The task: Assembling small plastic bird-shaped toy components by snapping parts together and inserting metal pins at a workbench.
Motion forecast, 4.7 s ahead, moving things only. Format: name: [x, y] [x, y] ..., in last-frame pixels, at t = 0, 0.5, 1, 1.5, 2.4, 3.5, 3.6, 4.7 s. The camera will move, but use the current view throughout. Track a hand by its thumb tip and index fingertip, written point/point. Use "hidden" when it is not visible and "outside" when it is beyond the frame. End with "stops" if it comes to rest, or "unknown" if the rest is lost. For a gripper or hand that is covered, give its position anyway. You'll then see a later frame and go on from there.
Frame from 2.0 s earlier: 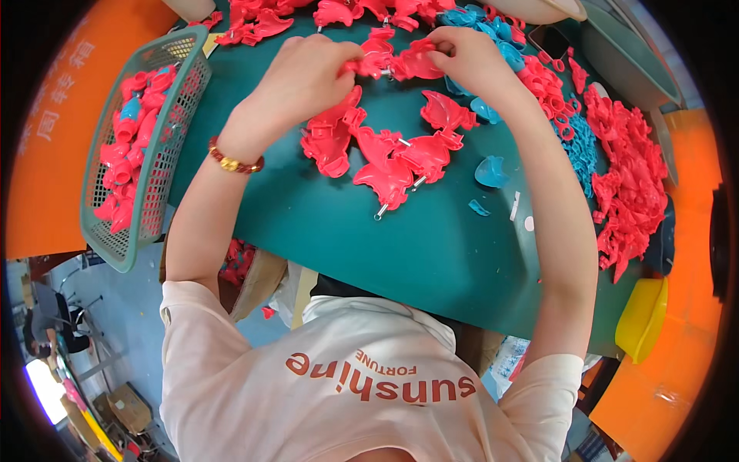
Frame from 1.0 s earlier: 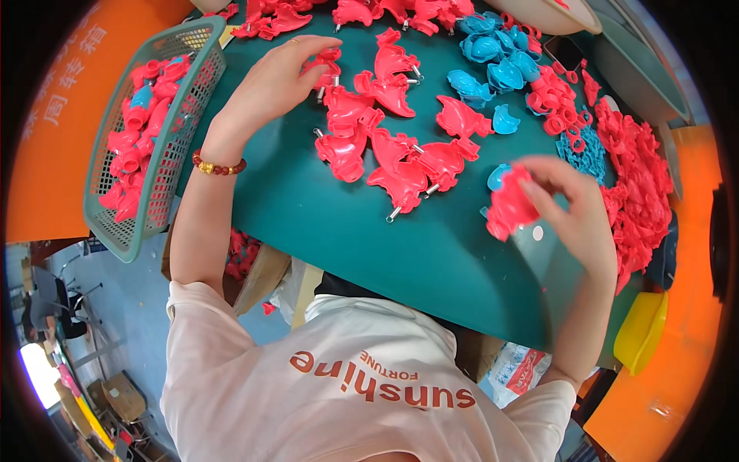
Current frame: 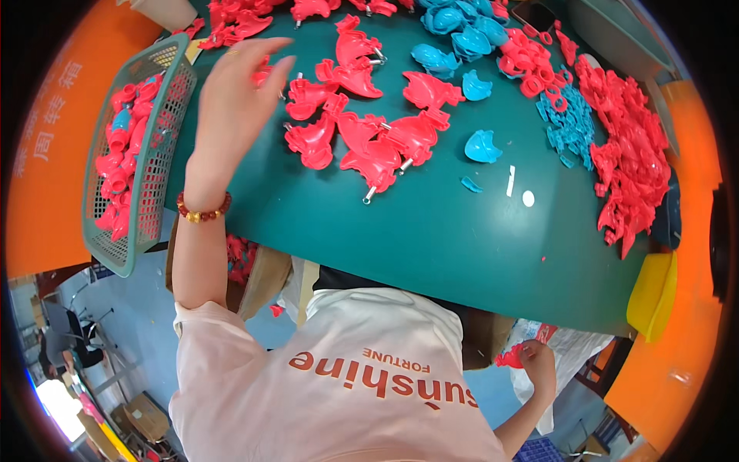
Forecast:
red plastic half shell: [431, 91] [526, 165] hidden hidden hidden hidden hidden hidden
red half shell with spring: [417, 134] [417, 134] [417, 134] [417, 134] [461, 89] [442, 228] [440, 229] [440, 238]
small blue ridged strip: [470, 185] [470, 185] [470, 185] [470, 185] [514, 187] [478, 221] [476, 223] [470, 246]
blue curved belly plate: [483, 147] [483, 147] [483, 147] [483, 147] [483, 147] [483, 147] [483, 147] [455, 206]
left hand: [278, 62]/[272, 35] [474, 185]/[501, 178] [491, 334]/[513, 323] [409, 204]/[421, 189] [468, 105]/[472, 78] [449, 255]/[446, 183] [442, 243]/[444, 184] [380, 185]/[460, 228]
right hand: [523, 352]/[523, 346] [526, 371]/[530, 361] [517, 373]/[523, 363] [519, 288]/[518, 271] [509, 197]/[511, 184] [472, 238]/[474, 237] [471, 242]/[474, 240] [490, 216]/[476, 197]

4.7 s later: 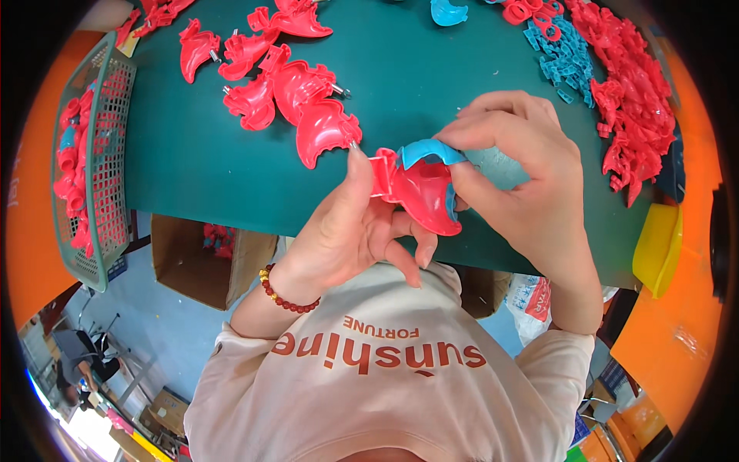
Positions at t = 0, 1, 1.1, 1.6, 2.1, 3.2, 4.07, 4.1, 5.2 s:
red half shell with spring: [418, 191] [411, 195] [411, 193] [425, 202] [415, 187] [431, 203] [444, 241] [442, 241] [427, 196]
small blue ridged strip: [451, 202] [441, 204] [439, 201] [452, 184] [439, 165] [458, 182] [476, 227] [473, 227] [473, 165]
blue curved belly plate: [428, 151] [413, 154] [410, 153] [401, 191] [384, 173] [392, 177] [422, 223] [420, 225] [436, 225]
red plastic half shell: hidden hidden hidden hidden [613, 156] [489, 188] [464, 195] [463, 196] [476, 203]
left hand: [330, 138]/[440, 177] [335, 128]/[434, 185] [339, 131]/[431, 184] [393, 168]/[431, 161] [367, 158]/[413, 155] [364, 144]/[437, 149] [405, 202]/[446, 195] [403, 202]/[445, 196] [432, 246]/[443, 167]
right hand: [476, 160]/[455, 138] [456, 156]/[441, 137] [452, 165]/[434, 142] [554, 161]/[548, 132] [617, 138]/[620, 126] [532, 189]/[525, 173] [462, 228]/[485, 192] [464, 232]/[486, 191] [440, 257]/[490, 136]

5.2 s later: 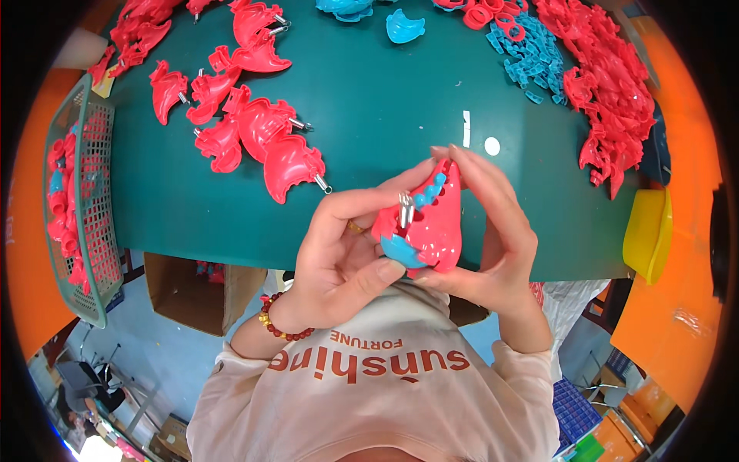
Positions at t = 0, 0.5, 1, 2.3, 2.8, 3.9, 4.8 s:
red half shell with spring: [393, 222] [393, 223] [395, 230] [453, 191] [471, 162] [492, 168] [457, 223]
small blue ridged strip: [430, 191] [427, 186] hidden hidden hidden hidden [472, 239]
blue curved belly plate: [401, 251] [409, 246] [424, 231] [466, 222] [470, 184] [489, 201] [415, 235]
red plastic half shell: [439, 225] [438, 224] [455, 224] [460, 254] [480, 205] [480, 228] [456, 248]
left hand: [398, 271]/[401, 195] [409, 285]/[404, 191] [411, 283]/[408, 174] [419, 265]/[430, 186] [469, 66]/[485, 36] [420, 223]/[445, 143] [437, 271]/[448, 200]
right hand: [412, 278]/[449, 156] [419, 291]/[435, 159] [432, 277]/[431, 175] [436, 281]/[457, 183] [456, 214]/[488, 164] [445, 226]/[508, 165] [438, 263]/[459, 208]

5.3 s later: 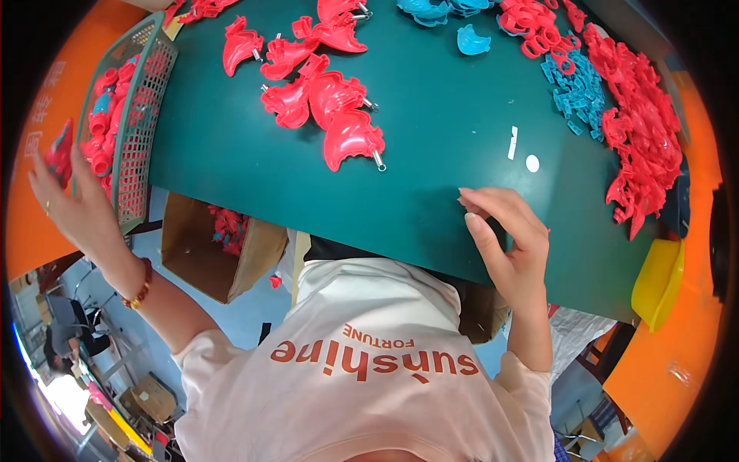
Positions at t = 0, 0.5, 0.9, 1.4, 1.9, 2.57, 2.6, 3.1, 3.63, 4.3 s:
red half shell with spring: [351, 139] [388, 142] [431, 161] [447, 191] [442, 199] [457, 218] [457, 214] [431, 178] [436, 183] [438, 185]
small blue ridged strip: hidden hidden [572, 138] [461, 192] [462, 200] [477, 225] [477, 222] [452, 197] [457, 205] [458, 207]
blue curved belly plate: [472, 42] [472, 42] [472, 42] [472, 42] [472, 42] [472, 42] [472, 42] [472, 42] [489, 107] [448, 154]
left hand: [72, 153]/[50, 154] [350, 155]/[372, 139] [396, 189]/[426, 171] [413, 232]/[447, 208] [412, 235]/[441, 226] [431, 246]/[448, 241] [432, 245]/[449, 238] [416, 174]/[428, 142] [419, 177]/[434, 145] [431, 196]/[439, 152]
right hand: [471, 220]/[464, 196] [543, 167]/[541, 152] [578, 142]/[578, 127] [474, 203]/[476, 195] [474, 214]/[476, 204] [473, 242]/[464, 230] [473, 241]/[464, 228] [531, 117]/[522, 127] [507, 113]/[497, 93] [479, 173]/[480, 160]

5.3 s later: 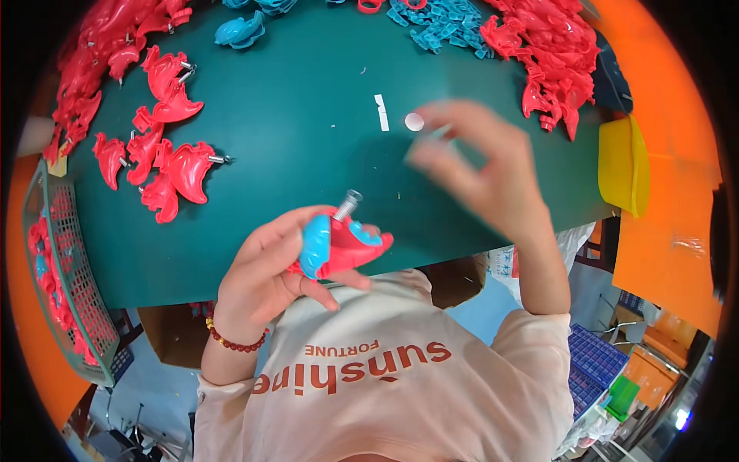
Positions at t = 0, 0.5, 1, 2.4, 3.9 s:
red half shell with spring: [348, 246] [368, 216] [339, 220] [337, 216] [383, 224]
small blue ridged strip: [365, 234] [381, 192] [350, 195] [342, 186] [392, 201]
blue curved belly plate: [314, 246] [332, 221] [301, 214] [302, 223] [351, 227]
red plastic half shell: hidden [448, 130] [389, 196] [403, 180] hidden
red plastic half shell: hidden hidden [504, 141] [504, 141] [404, 186]
left hand: [291, 223]/[341, 208] [300, 206]/[355, 173] [272, 201]/[329, 187] [261, 215]/[315, 185] [324, 212]/[369, 191]
right hand: [436, 154]/[443, 118] [484, 134]/[478, 131] [382, 231]/[370, 150] [405, 202]/[382, 141] [410, 230]/[410, 173]

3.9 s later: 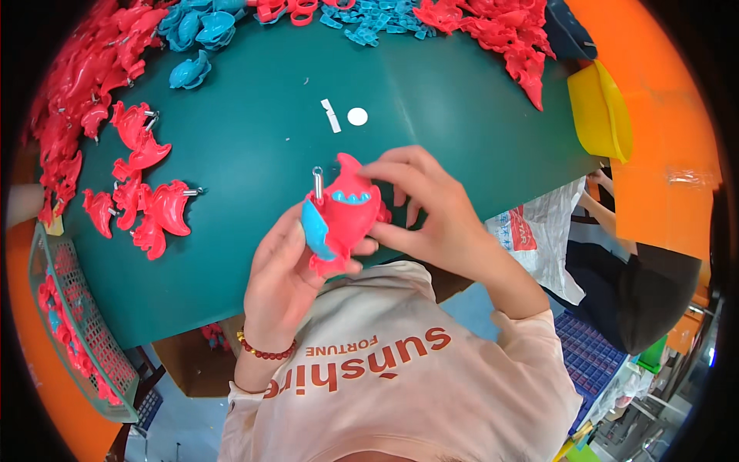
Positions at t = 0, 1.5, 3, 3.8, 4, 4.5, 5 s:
red half shell with spring: [348, 221] [301, 229] [375, 147] [363, 127] [360, 141] [355, 167] [345, 179]
small blue ridged strip: [351, 198] [318, 191] hidden hidden hidden hidden hidden
blue curved belly plate: [315, 230] [322, 241] [384, 166] [370, 147] [374, 160] [369, 194] [365, 205]
red plastic half shell: [356, 180] [328, 224] [393, 185] [385, 172] [378, 185] [364, 225] [350, 241]
red plastic ring: hidden hidden hidden [288, 155] [310, 169] [303, 203] [312, 217]
left hand: [288, 221]/[330, 193] [319, 267]/[292, 211] [325, 146]/[325, 105] [301, 151]/[302, 131] [294, 173]/[315, 142] [298, 232]/[289, 173] [291, 234]/[297, 197]
right hand: [380, 222]/[364, 167] [357, 281]/[325, 173] [378, 212]/[387, 137] [364, 203]/[366, 119] [364, 210]/[372, 132] [343, 245]/[364, 156] [351, 259]/[353, 166]

